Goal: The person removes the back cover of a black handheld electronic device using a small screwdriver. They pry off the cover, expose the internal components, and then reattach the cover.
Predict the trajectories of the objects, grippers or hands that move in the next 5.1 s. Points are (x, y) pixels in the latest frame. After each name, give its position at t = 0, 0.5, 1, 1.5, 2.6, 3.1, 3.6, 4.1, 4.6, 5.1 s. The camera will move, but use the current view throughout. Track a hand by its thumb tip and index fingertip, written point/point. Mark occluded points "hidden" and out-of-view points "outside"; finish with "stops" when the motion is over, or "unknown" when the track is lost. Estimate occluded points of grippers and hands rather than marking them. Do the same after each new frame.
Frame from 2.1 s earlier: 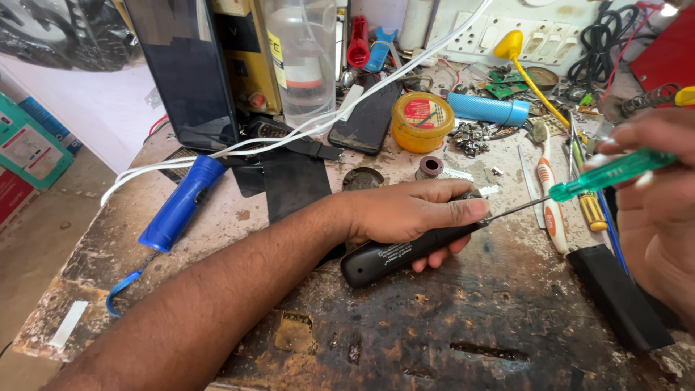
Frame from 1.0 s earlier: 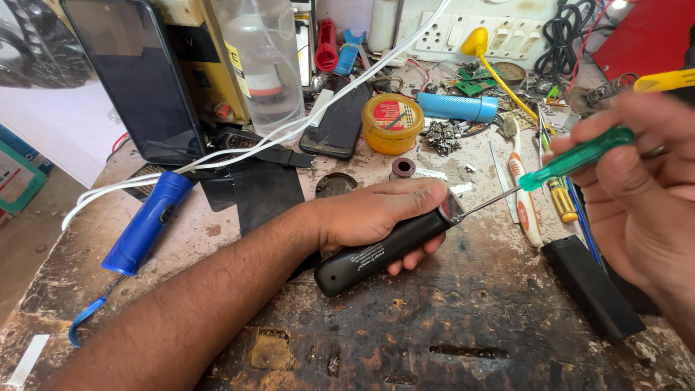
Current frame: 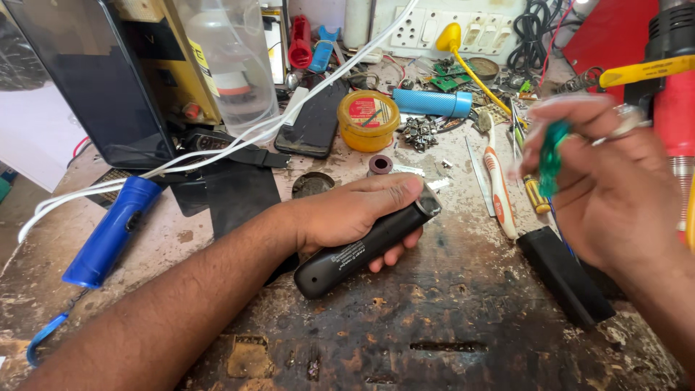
black hair trimmer body: (366, 244) (369, 246) (365, 255) (361, 261) (391, 208) (374, 208) stops
green-handled screwdriver: (551, 163) (504, 201) (536, 155) (524, 167) (476, 201) (469, 197) stops
silver trimmer blade plate: (430, 201) (433, 204) (435, 208) (438, 216) hidden (397, 196) (395, 194) (398, 195) stops
left hand: (417, 183)/(414, 217) (423, 183)/(423, 217) (432, 215)/(432, 227) (433, 235)/(432, 237) (414, 232)/(393, 197) (407, 226)/(383, 190) (407, 223)/(385, 188) (404, 226)/(400, 179) (407, 223)/(402, 173) (407, 224)/(405, 167)
right hand: (552, 150)/(536, 129) (465, 212)/(461, 200) (527, 163)/(510, 118) (561, 158)/(580, 117) (494, 201)/(497, 201) (484, 209)/(467, 184) (484, 206)/(469, 179) (477, 203)/(468, 178) (473, 213)/(469, 186) (469, 202)/(467, 179)

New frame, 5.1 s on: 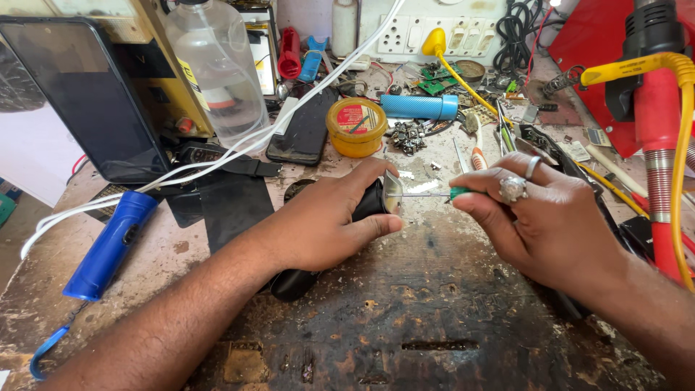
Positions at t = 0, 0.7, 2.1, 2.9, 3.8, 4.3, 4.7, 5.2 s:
black hair trimmer body: (366, 207) (367, 208) (363, 202) (365, 203) (366, 202) (382, 212) (398, 213) (386, 210)
green-handled screwdriver: (458, 194) (461, 194) (460, 150) (465, 155) (468, 153) (479, 196) (468, 203) (485, 219)
silver trimmer blade plate: (392, 194) (393, 194) (387, 187) (391, 188) (394, 189) (405, 198) (418, 202) (429, 194)
left hand: (399, 226)/(395, 170) (398, 225)/(393, 172) (399, 212)/(389, 173) (401, 215)/(399, 152) (403, 218)/(396, 176) (413, 231)/(402, 180) (414, 242)/(407, 174) (396, 228)/(397, 175)
right hand: (459, 202)/(456, 179) (460, 215)/(457, 183) (526, 152)/(513, 108) (520, 154)/(518, 116) (524, 147)/(527, 98) (449, 193)/(435, 182) (430, 217)/(425, 187) (443, 197)/(434, 177)

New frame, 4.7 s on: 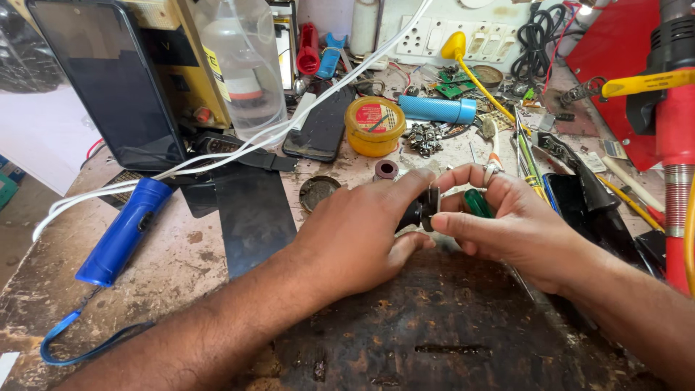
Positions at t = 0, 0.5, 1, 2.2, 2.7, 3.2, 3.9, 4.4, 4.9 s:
black hair trimmer body: (410, 215) (397, 211) (384, 208) (383, 188) (399, 182) (403, 184) (438, 210) (444, 200) (449, 206)
green-handled screwdriver: (481, 209) (496, 226) (499, 227) (492, 201) (485, 201) (505, 175) (493, 228) (499, 208) (539, 214)
silver trimmer blade plate: (433, 205) (443, 198) (449, 206) stops
small black and metal cutter blade: hidden (419, 210) (461, 196) stops
left hand: (425, 245)/(421, 176) (407, 230)/(410, 177) (395, 224)/(398, 178) (405, 209)/(389, 162) (425, 216)/(430, 158) (416, 215)/(439, 158) (448, 254)/(481, 176) (453, 232)/(454, 150) (461, 241)/(463, 176)
right hand: (442, 221)/(437, 191) (455, 201)/(446, 181) (456, 207)/(443, 185) (450, 209)/(446, 171) (443, 215)/(444, 180) (461, 187)/(472, 172) (449, 250)/(439, 215) (441, 255)/(452, 203) (473, 248)/(480, 177)

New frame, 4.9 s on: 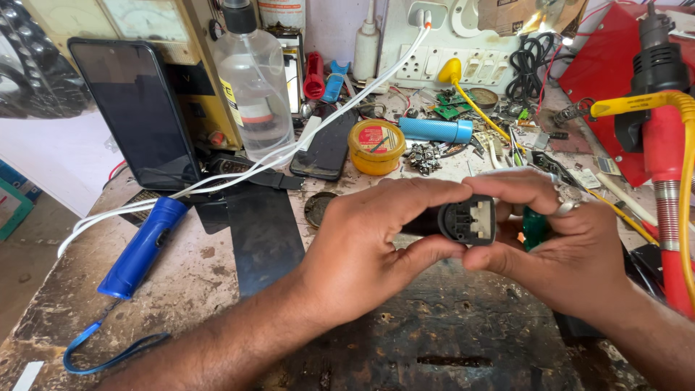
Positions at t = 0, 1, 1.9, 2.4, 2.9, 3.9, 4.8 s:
black hair trimmer body: (447, 220) (445, 209) (459, 205) (420, 170) (414, 183) (422, 187) (426, 189)
green-handled screwdriver: (534, 228) (547, 224) (553, 194) (507, 234) (506, 241) hidden hidden
left hand: (459, 254)/(459, 193) (428, 237)/(436, 175) (429, 239)/(454, 190) (427, 208)/(395, 129) (425, 197)/(375, 136) (434, 256)/(382, 139) (441, 257)/(388, 145)
right hand: (472, 261)/(477, 193) (489, 241)/(487, 188) (518, 192)/(513, 128) (440, 282)/(452, 168) (460, 262)/(441, 185) (456, 259)/(450, 192) (465, 263)/(450, 201)

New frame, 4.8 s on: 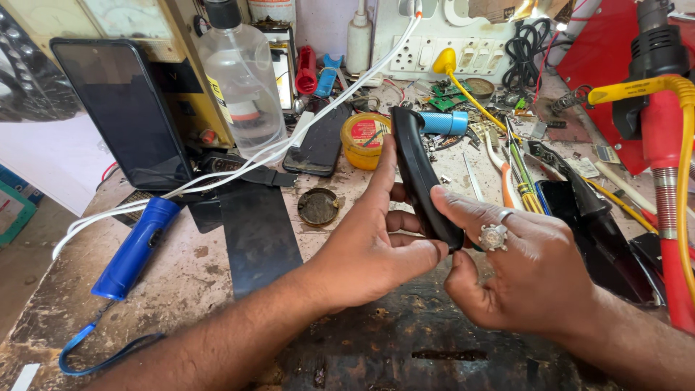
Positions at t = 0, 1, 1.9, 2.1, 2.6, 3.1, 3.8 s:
black hair trimmer body: (421, 182) (435, 192) (445, 212) (446, 213) (429, 220) (407, 196) (383, 176)
green-handled screwdriver: hidden (490, 215) (517, 200) (516, 196) (504, 199) (493, 193) (489, 192)
left hand: (437, 251)/(383, 138) (426, 256)/(414, 136) (432, 261)/(424, 164) (433, 258)/(425, 165) (421, 254)/(416, 168) (407, 226)/(396, 154) (394, 183)/(364, 158)
right hand: (462, 256)/(445, 194) (444, 241)/(483, 121) (470, 204)/(480, 169) (472, 193)/(477, 171) (465, 197)/(457, 199) (470, 189)/(469, 173) (405, 259)/(412, 195)

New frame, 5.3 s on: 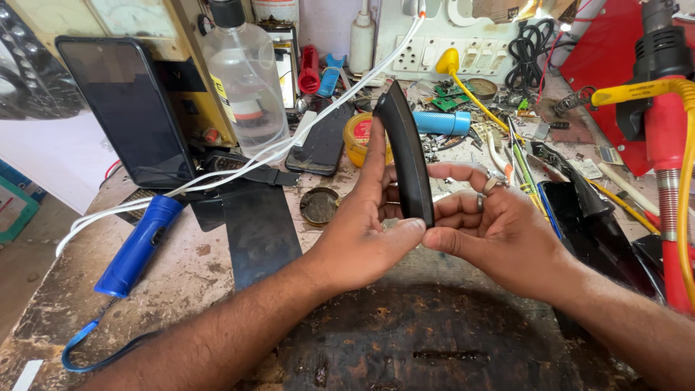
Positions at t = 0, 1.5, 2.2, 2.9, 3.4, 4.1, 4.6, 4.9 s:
black hair trimmer body: (409, 163) (410, 171) (445, 198) (450, 208) (462, 212) (453, 212) (430, 182) (426, 189)
left hand: (418, 225)/(372, 123) (431, 240)/(366, 124) (431, 268)/(419, 149) (427, 273)/(433, 157) (429, 277)/(445, 164) (437, 268)/(428, 161) (428, 237)/(412, 136) (424, 247)/(403, 146)
right hand: (437, 239)/(432, 178) (440, 246)/(442, 173) (457, 242)/(477, 120) (470, 214)/(472, 130) (492, 177)/(491, 147) (484, 176)/(470, 150) (426, 227)/(411, 190) (426, 232)/(406, 204)

